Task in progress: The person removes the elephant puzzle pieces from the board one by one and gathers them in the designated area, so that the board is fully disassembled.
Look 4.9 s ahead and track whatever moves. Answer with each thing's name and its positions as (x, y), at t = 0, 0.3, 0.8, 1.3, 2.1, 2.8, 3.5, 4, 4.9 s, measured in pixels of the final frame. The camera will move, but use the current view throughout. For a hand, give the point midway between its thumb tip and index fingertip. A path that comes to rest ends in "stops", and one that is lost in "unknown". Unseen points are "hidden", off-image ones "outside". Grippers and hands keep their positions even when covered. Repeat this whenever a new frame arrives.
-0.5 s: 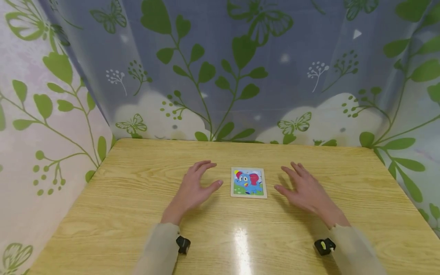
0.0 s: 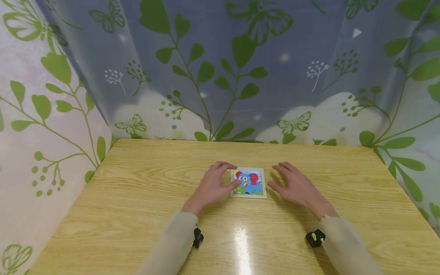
left hand: (237, 173) (243, 172) (247, 174) stops
right hand: (269, 173) (266, 170) (262, 170) (259, 171) (258, 171) (257, 171) (258, 171) (258, 169) (263, 168)

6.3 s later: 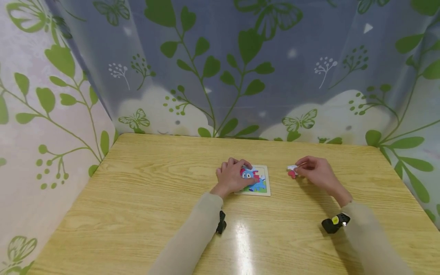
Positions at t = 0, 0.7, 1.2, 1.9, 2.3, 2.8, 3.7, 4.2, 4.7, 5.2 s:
white and red corner puzzle piece: (292, 171) (301, 170) stops
right hand: (292, 167) (300, 165) (300, 165) (298, 166) (298, 165) (297, 167) (277, 173) (267, 175) (263, 176) (262, 177)

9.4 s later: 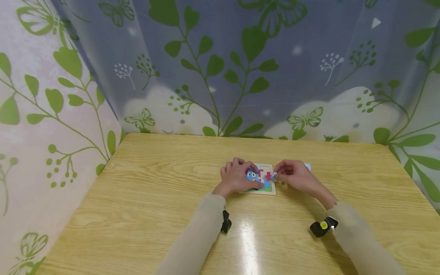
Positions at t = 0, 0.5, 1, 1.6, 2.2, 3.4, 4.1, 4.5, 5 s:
red, blue and white edge puzzle piece: (270, 176) (281, 177) (296, 180) (312, 177) (319, 173) (318, 169) (318, 168) hidden hidden
right hand: (272, 172) (283, 174) (296, 175) (312, 173) (319, 170) (317, 165) (317, 163) (310, 164) (297, 169)

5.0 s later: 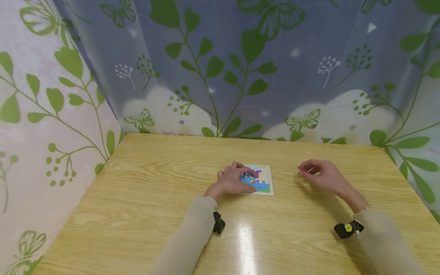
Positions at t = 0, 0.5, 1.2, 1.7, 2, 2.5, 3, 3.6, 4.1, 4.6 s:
right hand: (295, 170) (283, 177) (270, 180) (264, 183) (263, 183) (262, 184) (262, 184) (262, 182) (263, 181) (267, 180)

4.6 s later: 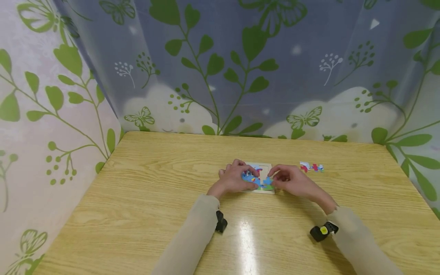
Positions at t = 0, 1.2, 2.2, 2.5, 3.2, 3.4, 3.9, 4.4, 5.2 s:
blue and green corner puzzle piece: (268, 183) (302, 181) (328, 178) (331, 176) (333, 170) stops
right hand: (268, 178) (300, 174) (324, 172) (327, 170) (329, 165) (329, 164) (329, 163) (328, 165) (305, 165)

